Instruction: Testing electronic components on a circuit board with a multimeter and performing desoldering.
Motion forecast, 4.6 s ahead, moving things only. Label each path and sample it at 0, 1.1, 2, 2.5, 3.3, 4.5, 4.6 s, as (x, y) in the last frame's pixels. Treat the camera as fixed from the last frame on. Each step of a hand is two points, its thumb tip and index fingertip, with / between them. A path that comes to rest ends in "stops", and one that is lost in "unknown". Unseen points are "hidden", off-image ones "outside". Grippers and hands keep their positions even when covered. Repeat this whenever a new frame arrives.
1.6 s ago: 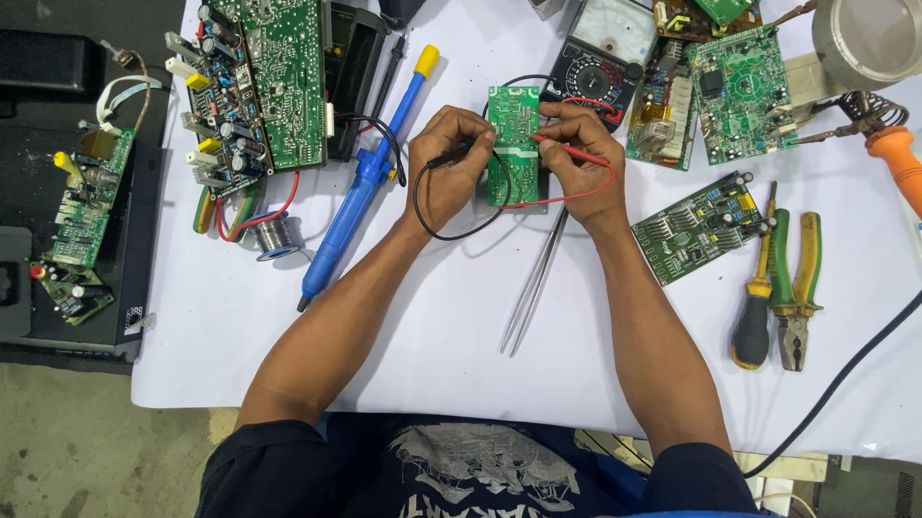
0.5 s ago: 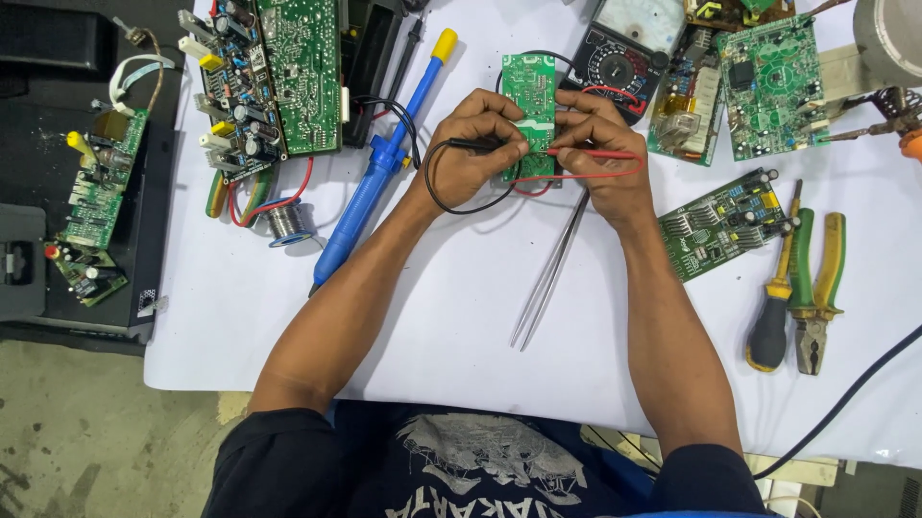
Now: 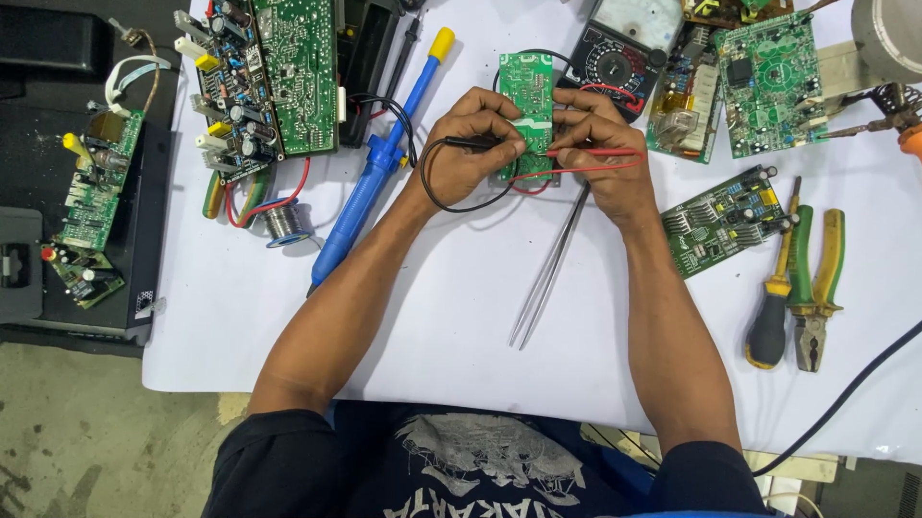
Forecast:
right hand: (558, 153)/(553, 148) (554, 155)/(557, 155) (562, 145)/(561, 140) (561, 145)/(566, 140) (572, 146)/(569, 141) (568, 132)/(570, 133) (567, 133)/(570, 133)

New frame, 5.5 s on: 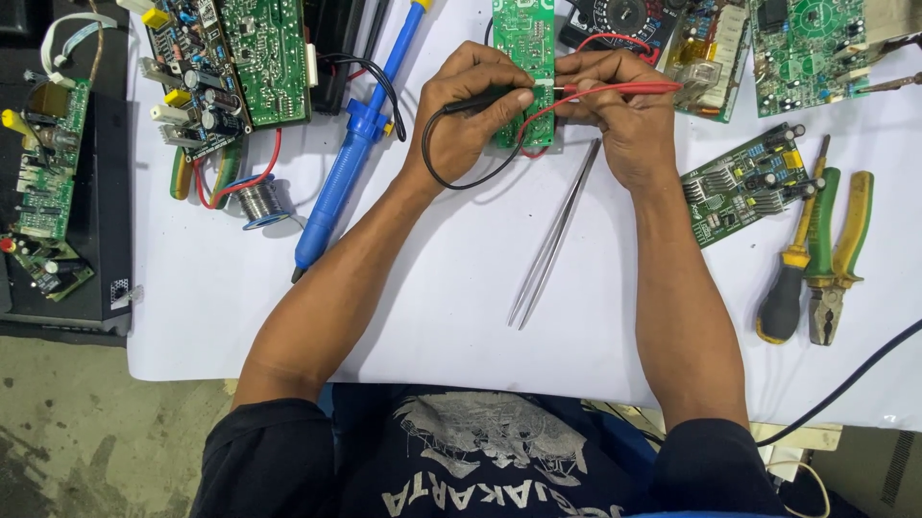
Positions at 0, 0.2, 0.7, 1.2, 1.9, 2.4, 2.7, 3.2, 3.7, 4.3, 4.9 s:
left hand: (528, 95)/(532, 81) (530, 97)/(533, 86) (530, 98)/(533, 86) (531, 100)/(535, 87) (530, 103)/(533, 93) (527, 101)/(530, 91) (523, 101)/(525, 93) (515, 105)/(516, 101) (518, 119)/(519, 104) stops
right hand: (581, 88)/(577, 83) (576, 83)/(574, 82) (575, 88)/(577, 86) (579, 89)/(578, 86) (575, 92)/(577, 92) (574, 94)/(577, 92) (572, 98)/(575, 93) (566, 112)/(560, 106) (564, 107)/(563, 101) (566, 110)/(564, 108) (565, 103)/(565, 96)

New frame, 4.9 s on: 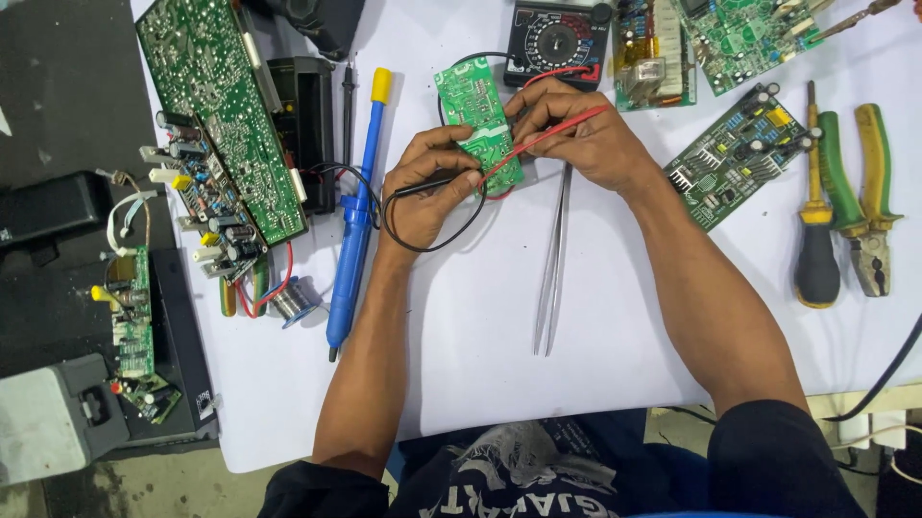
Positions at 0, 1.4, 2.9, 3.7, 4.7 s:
small green circuit board with white stripe: (480, 127) (567, 143) (580, 137) stops
black multimeter probe: (426, 184) (502, 173) stops
red multimeter probe: (568, 124) (640, 145) (640, 163) stops
left hand: (477, 175)/(478, 165) (550, 171)/(554, 170) (556, 165)/(559, 155) stops
right hand: (519, 149)/(518, 143) (596, 156)/(594, 153) (591, 167)/(593, 156) (594, 166)/(597, 158) (592, 169)/(600, 159)

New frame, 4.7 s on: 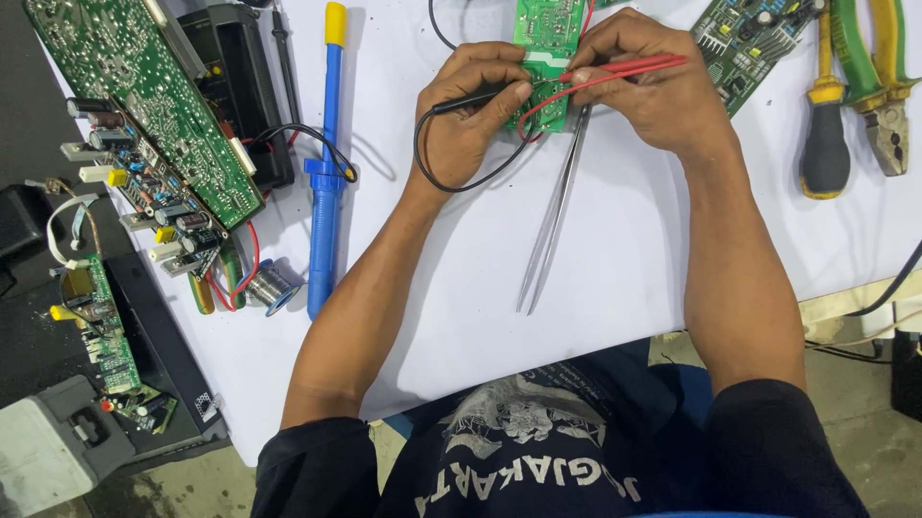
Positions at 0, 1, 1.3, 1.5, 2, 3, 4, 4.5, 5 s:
small green circuit board with white stripe: (545, 52) (539, 67) (543, 68) (542, 67) (541, 71) (538, 77) stops
red multimeter probe: (625, 68) (616, 60) (604, 71) (599, 67) (598, 75) (585, 75) (584, 79) (581, 88) (581, 76)
left hand: (527, 87)/(528, 79) (526, 81)/(525, 64) (532, 80)/(520, 63) (531, 78)/(520, 63) (526, 76)/(514, 65) (521, 71)/(515, 57) stops
right hand: (566, 82)/(573, 69) (567, 55)/(569, 44) (561, 64)/(564, 48) (559, 55)/(563, 40) (559, 60)/(558, 52) (553, 62)/(554, 49) (553, 66)/(553, 51) (549, 74)/(550, 59) (550, 66)/(552, 52)

